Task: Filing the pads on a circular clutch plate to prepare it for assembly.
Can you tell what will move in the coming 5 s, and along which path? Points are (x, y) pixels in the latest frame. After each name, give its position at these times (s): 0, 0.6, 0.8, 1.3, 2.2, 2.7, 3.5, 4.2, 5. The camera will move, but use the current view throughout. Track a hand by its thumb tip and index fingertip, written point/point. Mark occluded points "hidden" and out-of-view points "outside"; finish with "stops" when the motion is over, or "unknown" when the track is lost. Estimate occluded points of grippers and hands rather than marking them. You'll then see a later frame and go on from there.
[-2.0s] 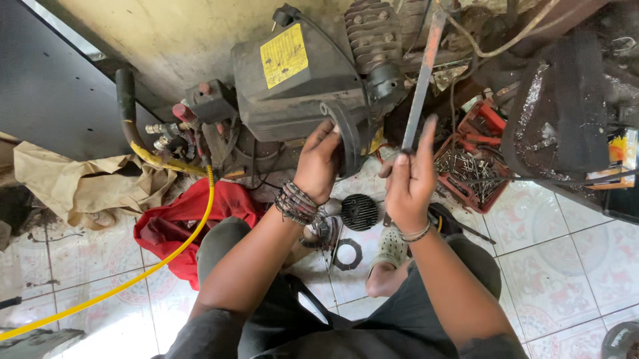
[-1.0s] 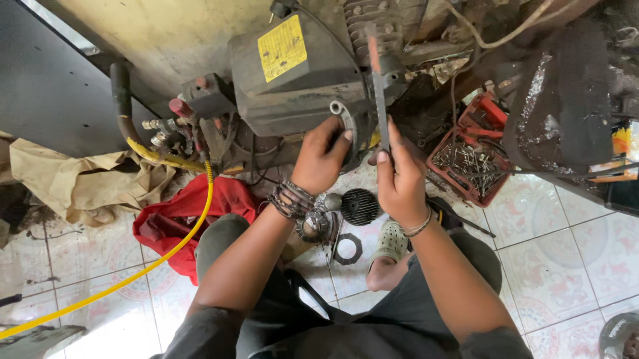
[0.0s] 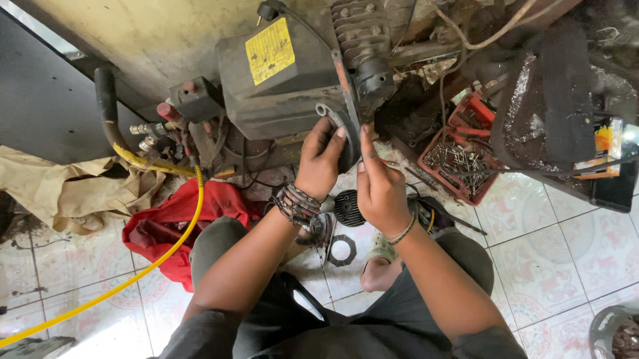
curved gray metal clutch shoe: (345, 132) (339, 130) (340, 134) (337, 132) (334, 134) (318, 126) (318, 129) (333, 137) (344, 139)
orange and gray hacksaw blade: (352, 110) (347, 119) (348, 118) (347, 120) (343, 120) (333, 126) (332, 127) (340, 119) (348, 112)
left hand: (342, 128)/(351, 127) (333, 132)/(335, 134) (334, 135)/(338, 138) (334, 133)/(336, 134) (328, 132)/(334, 132) (309, 125)/(318, 127) (313, 119)/(318, 117) (327, 134)/(332, 136) (338, 138)/(340, 138)
right hand: (368, 164)/(362, 130) (360, 168)/(354, 135) (362, 167)/(355, 135) (359, 169)/(354, 138) (358, 169)/(351, 137) (348, 173)/(340, 141) (351, 176)/(345, 144) (358, 169)/(350, 137) (363, 162)/(358, 131)

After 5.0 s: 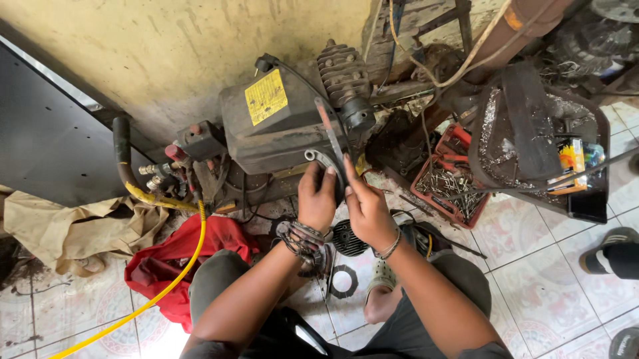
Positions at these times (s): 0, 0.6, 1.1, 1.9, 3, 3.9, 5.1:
curved gray metal clutch shoe: (334, 171) (331, 169) (331, 167) (337, 166) (337, 167) (318, 156) (331, 169)
orange and gray hacksaw blade: (336, 147) (335, 148) (336, 148) (368, 138) (342, 154) (331, 159) (338, 159)
left hand: (329, 171)/(332, 170) (328, 164)/(331, 166) (325, 166)/(328, 165) (331, 159)/(338, 155) (334, 171)/(330, 172) (312, 157)/(318, 162) (326, 169)/(326, 175)
right hand: (353, 190)/(346, 163) (351, 190)/(344, 161) (352, 192)/(344, 165) (368, 184)/(376, 152) (356, 184)/(346, 156) (347, 199)/(338, 170) (353, 198)/(343, 172)

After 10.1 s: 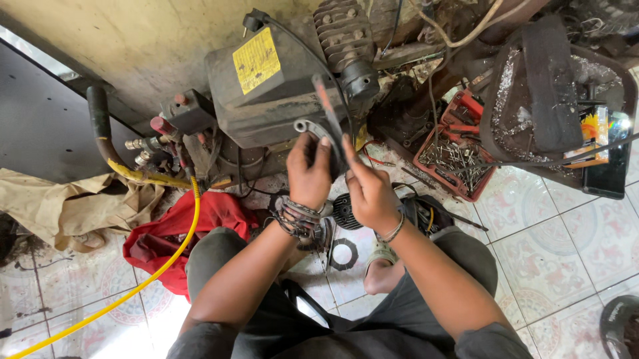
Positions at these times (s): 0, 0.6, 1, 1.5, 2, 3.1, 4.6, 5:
curved gray metal clutch shoe: (329, 141) (314, 133) (297, 121) (311, 129) (333, 145) (337, 145) (334, 143) (329, 142)
orange and gray hacksaw blade: (336, 129) (326, 134) (329, 137) (324, 139) (339, 127) (342, 124) (339, 124) (335, 128)
left hand: (325, 139)/(329, 143) (304, 128)/(311, 134) (279, 119)/(286, 116) (299, 121)/(306, 122) (328, 135)/(336, 135) (330, 137)/(337, 141) (331, 136)/(336, 139) (327, 134)/(333, 136)
right hand: (359, 172)/(346, 140) (351, 180)/(335, 147) (350, 180)/(336, 149) (350, 182)/(332, 150) (360, 173)/(347, 138) stops

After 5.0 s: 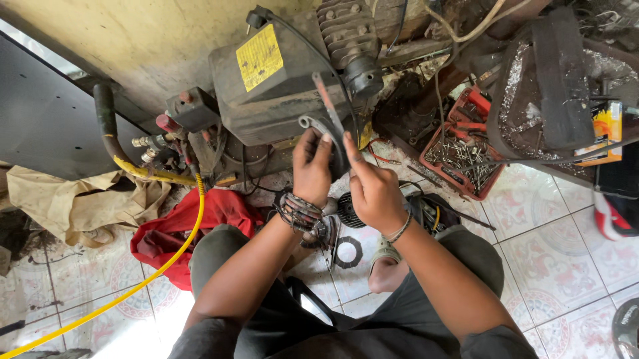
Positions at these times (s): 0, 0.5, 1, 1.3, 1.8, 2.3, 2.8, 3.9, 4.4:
orange and gray hacksaw blade: (337, 126) (341, 123) (340, 121) (344, 119) (363, 111) (333, 124) (336, 122) (346, 118) (343, 121)
left hand: (329, 131)/(335, 134) (334, 134)/(339, 139) (335, 134)/(340, 135) (335, 137)/(341, 143) (337, 129)/(344, 132) (332, 151)/(326, 151) (331, 141)/(327, 144) (338, 131)/(343, 137) (333, 138)/(339, 145)
right hand: (362, 170)/(345, 136) (362, 167)/(345, 134) (363, 166)/(345, 132) (364, 163)/(350, 130) (376, 159)/(372, 123) (362, 163)/(344, 130) (360, 161)/(347, 128) (361, 166)/(351, 132) (359, 165)/(346, 127)

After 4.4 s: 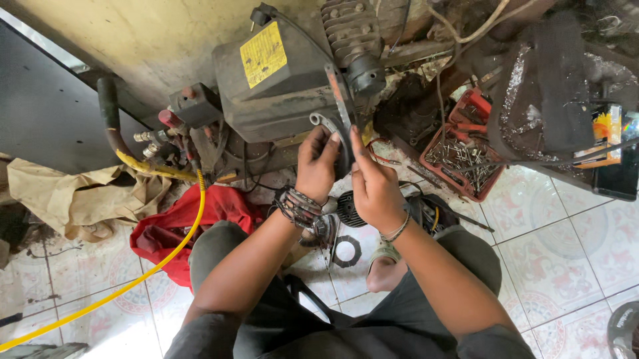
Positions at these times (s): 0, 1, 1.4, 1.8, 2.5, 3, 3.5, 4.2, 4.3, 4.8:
curved gray metal clutch shoe: (339, 139) (340, 138) (336, 135) (335, 132) (344, 137) (337, 133) (318, 119) (336, 135) (322, 124) (339, 140)
orange and gray hacksaw blade: (345, 119) (343, 118) (342, 122) (341, 120) (347, 111) (344, 115) (330, 126) (340, 116) (332, 124) (342, 118)
left hand: (334, 136)/(340, 144) (333, 135)/(338, 143) (331, 132)/(337, 136) (326, 129)/(330, 134) (337, 135)/(343, 138) (330, 131)/(337, 134) (312, 115)/(316, 114) (333, 130)/(337, 126) (313, 123)/(319, 121) (333, 138)/(337, 139)
right hand: (360, 163)/(348, 126) (363, 162)/(348, 127) (363, 163)/(347, 130) (361, 162)/(346, 129) (366, 159)/(351, 123) (365, 162)/(349, 128) (355, 171)/(336, 142) (363, 163)/(346, 126) (357, 171)/(338, 136) (361, 165)/(347, 131)

